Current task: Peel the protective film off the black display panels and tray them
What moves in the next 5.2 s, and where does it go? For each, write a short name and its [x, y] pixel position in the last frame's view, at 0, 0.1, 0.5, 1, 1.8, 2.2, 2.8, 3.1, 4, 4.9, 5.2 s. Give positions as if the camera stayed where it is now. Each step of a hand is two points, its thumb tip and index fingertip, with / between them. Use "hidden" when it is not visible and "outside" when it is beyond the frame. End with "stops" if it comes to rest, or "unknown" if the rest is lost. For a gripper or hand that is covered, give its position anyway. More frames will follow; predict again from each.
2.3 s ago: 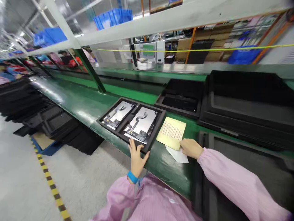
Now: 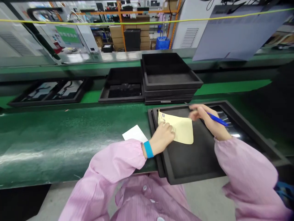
yellow sticker sheet: [177, 128] [177, 128] [177, 127] [172, 128] [173, 127] [122, 124] [127, 119] stops
blue pen: [212, 117] [211, 114] [197, 119] [194, 114] [203, 116] [166, 132] [142, 118] stops
black display panel: [226, 125] [226, 125] [226, 125] [226, 125] [226, 125] [226, 125] [227, 123] [244, 112] [156, 108] [178, 159] [175, 154]
left hand: [169, 136]/[171, 137] [167, 129]/[167, 133] [164, 124]/[169, 124] [164, 118]/[165, 107] [156, 117]/[165, 101] [121, 113]/[121, 107] [132, 98]/[131, 93] [172, 133]/[173, 124] [154, 126]/[155, 124] [161, 153]/[148, 116] [157, 153]/[143, 115]
right hand: [196, 109]/[196, 116] [191, 110]/[189, 117] [177, 121]/[180, 125] [171, 122]/[181, 125] [177, 116]/[183, 122] [153, 117]/[151, 117] [198, 115]/[201, 110] [196, 103]/[203, 105] unknown

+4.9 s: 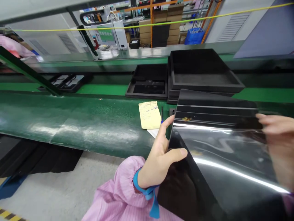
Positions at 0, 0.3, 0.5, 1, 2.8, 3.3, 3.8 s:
black display panel: hidden hidden [228, 139] [229, 152] hidden [230, 160] [236, 138]
clear protective film: hidden hidden hidden [241, 133] [220, 96] [225, 104] [231, 114]
left hand: [189, 150]/[177, 115] [184, 149]/[172, 114] [171, 144]/[164, 114] [160, 141]/[158, 119] unknown

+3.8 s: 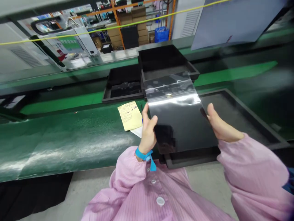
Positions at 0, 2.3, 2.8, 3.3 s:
black display panel: [177, 117] [52, 134] stops
black display panel: hidden [172, 134] [178, 124] [164, 139]
clear protective film: [172, 98] [50, 139] stops
right hand: [208, 98]/[191, 116] [156, 113]/[159, 110] [167, 98]/[172, 100] [181, 91]/[178, 98]

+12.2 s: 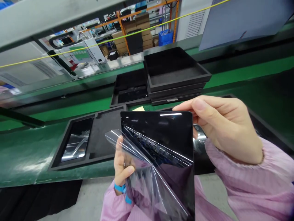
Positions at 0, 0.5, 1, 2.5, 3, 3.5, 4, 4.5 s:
yellow sticker sheet: [139, 109] [139, 109] [139, 109] [141, 122] [144, 134] [145, 122] [146, 115] [143, 126]
black display panel: [158, 163] [157, 165] [155, 167] [103, 159] [104, 160] [96, 167] [101, 163] [101, 163]
clear protective film: [147, 173] [146, 173] [143, 175] [107, 173] [106, 175] [100, 183] [102, 177] [103, 175]
left hand: [134, 165]/[119, 136] [133, 166]/[116, 137] [129, 167]/[115, 138] [90, 169]/[71, 159] [89, 170]/[70, 162] [82, 177]/[61, 170] [87, 173]/[68, 165] [87, 172]/[69, 165]
right hand: [190, 101]/[176, 113] [182, 115]/[175, 114] [177, 105]/[168, 117] [147, 122]/[153, 124] [144, 112]/[150, 112] [143, 107]/[144, 106] [153, 123]/[153, 124] [142, 131]/[144, 131]

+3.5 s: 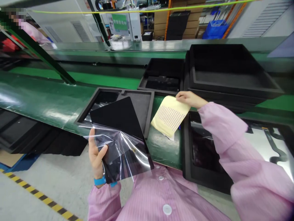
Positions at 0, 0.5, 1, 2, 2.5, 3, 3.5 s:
yellow sticker sheet: [170, 116] [175, 109] [165, 119] stops
black display panel: [119, 139] [124, 136] [124, 136] [133, 135] [134, 136] [147, 145] [151, 145]
clear protective film: [120, 153] [122, 149] [124, 148] [134, 148] [136, 150] [141, 153] [149, 148]
left hand: [108, 142]/[92, 128] [112, 141]/[97, 127] [113, 140]/[99, 126] [122, 137]/[108, 123] [123, 139]/[109, 123] [130, 145]/[118, 126] [129, 147]/[120, 125]
right hand: [176, 100]/[176, 100] [180, 120]/[179, 122] [162, 123]/[163, 124] [158, 124]/[157, 122] [158, 119]/[158, 117] [182, 98]/[190, 87] [218, 98]/[230, 81]

